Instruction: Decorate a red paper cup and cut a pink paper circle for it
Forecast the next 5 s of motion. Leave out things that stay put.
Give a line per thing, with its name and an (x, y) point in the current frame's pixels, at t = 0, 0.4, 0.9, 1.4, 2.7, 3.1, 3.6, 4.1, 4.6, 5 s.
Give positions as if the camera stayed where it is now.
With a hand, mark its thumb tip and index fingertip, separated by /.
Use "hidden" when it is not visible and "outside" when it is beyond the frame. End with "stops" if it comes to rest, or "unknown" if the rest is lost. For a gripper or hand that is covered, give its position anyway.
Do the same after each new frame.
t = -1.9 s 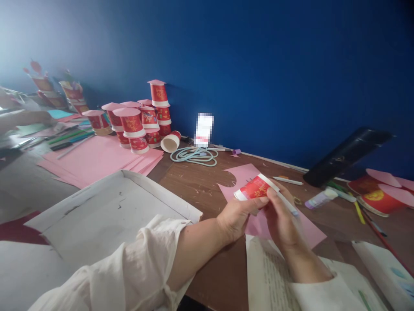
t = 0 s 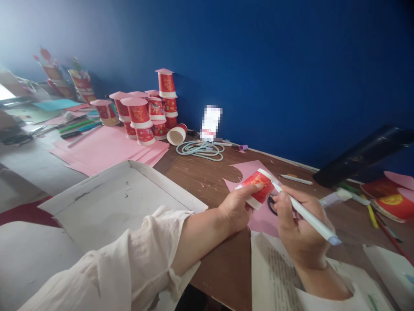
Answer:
white marker with pale blue end: (305, 213) (305, 213) (301, 212) (301, 212) (291, 212) (305, 214) (315, 214) (309, 211) stops
right hand: (280, 194)/(280, 187) (280, 194)/(281, 187) (278, 194)/(278, 187) (278, 195)/(278, 188) (271, 195)/(269, 190) (281, 196)/(279, 190) (286, 195)/(286, 190) stops

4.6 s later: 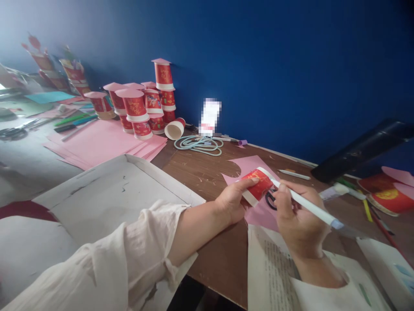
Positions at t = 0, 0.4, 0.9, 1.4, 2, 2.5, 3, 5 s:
white marker with pale blue end: (307, 204) (309, 204) (312, 206) (312, 206) (319, 204) (296, 198) hidden (307, 200)
left hand: (260, 177)/(261, 180) (258, 178)/(261, 179) (258, 177)/(262, 179) (259, 177)/(262, 178) (253, 172)/(259, 174) (259, 175)/(266, 177) (268, 181)/(269, 178) unknown
right hand: (280, 187)/(280, 184) (283, 187)/(281, 184) (284, 188)/(282, 186) (285, 188)/(283, 187) (300, 185)/(296, 174) (281, 179)/(270, 172) unknown

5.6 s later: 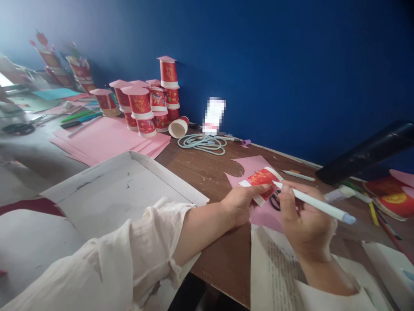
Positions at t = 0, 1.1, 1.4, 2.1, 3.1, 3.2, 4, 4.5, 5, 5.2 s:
white marker with pale blue end: (313, 201) (316, 205) (311, 203) (305, 202) (307, 203) (307, 203) (321, 206) (317, 204) stops
left hand: (273, 184)/(271, 183) (274, 184)/(272, 183) (277, 186)/(275, 186) (275, 188)/(270, 190) (272, 184)/(268, 182) (271, 184)/(268, 182) (279, 189)/(276, 183) stops

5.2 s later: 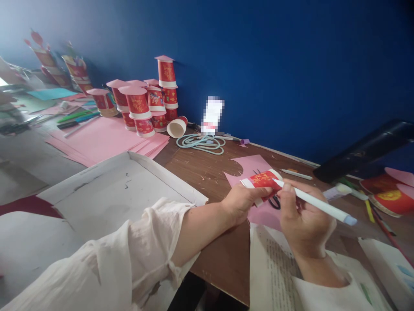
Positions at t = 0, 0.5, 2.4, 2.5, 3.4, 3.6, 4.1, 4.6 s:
white marker with pale blue end: (314, 201) (314, 201) (312, 201) (313, 203) (317, 200) (319, 211) (319, 212) (314, 208)
left hand: (277, 189)/(274, 184) (276, 188)/(273, 184) (271, 183)/(269, 180) (271, 182)/(267, 178) (277, 181)/(277, 176) (277, 181)/(273, 181) (278, 184)/(275, 180) (280, 185)/(277, 180)
right hand: (286, 187)/(283, 183) (287, 187)/(284, 183) (284, 187)/(282, 183) (286, 188)/(283, 179) (305, 183)/(310, 171) (301, 194)/(305, 173) (297, 192)/(295, 183) (295, 189)/(293, 183)

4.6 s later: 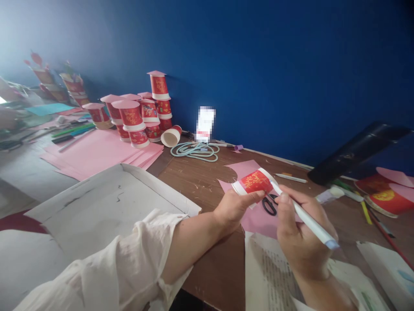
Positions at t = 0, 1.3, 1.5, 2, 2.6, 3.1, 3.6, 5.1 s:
red paper cup with gold print: (254, 186) (252, 185) (252, 184) (252, 187) (253, 188) (259, 190) (275, 186) (280, 187)
white marker with pale blue end: (303, 214) (295, 215) (291, 215) (307, 215) (307, 215) (304, 197) (302, 183) hidden
left hand: (269, 192)/(267, 186) (266, 193)/(262, 190) (265, 192)/(262, 191) (262, 188)/(260, 184) (263, 190)/(263, 186) (257, 181)/(263, 181) (259, 184)/(266, 188) (259, 190)/(266, 197)
right hand: (284, 196)/(282, 189) (275, 199)/(272, 194) (271, 198)/(269, 193) (287, 197)/(285, 188) (287, 196)/(284, 188) unknown

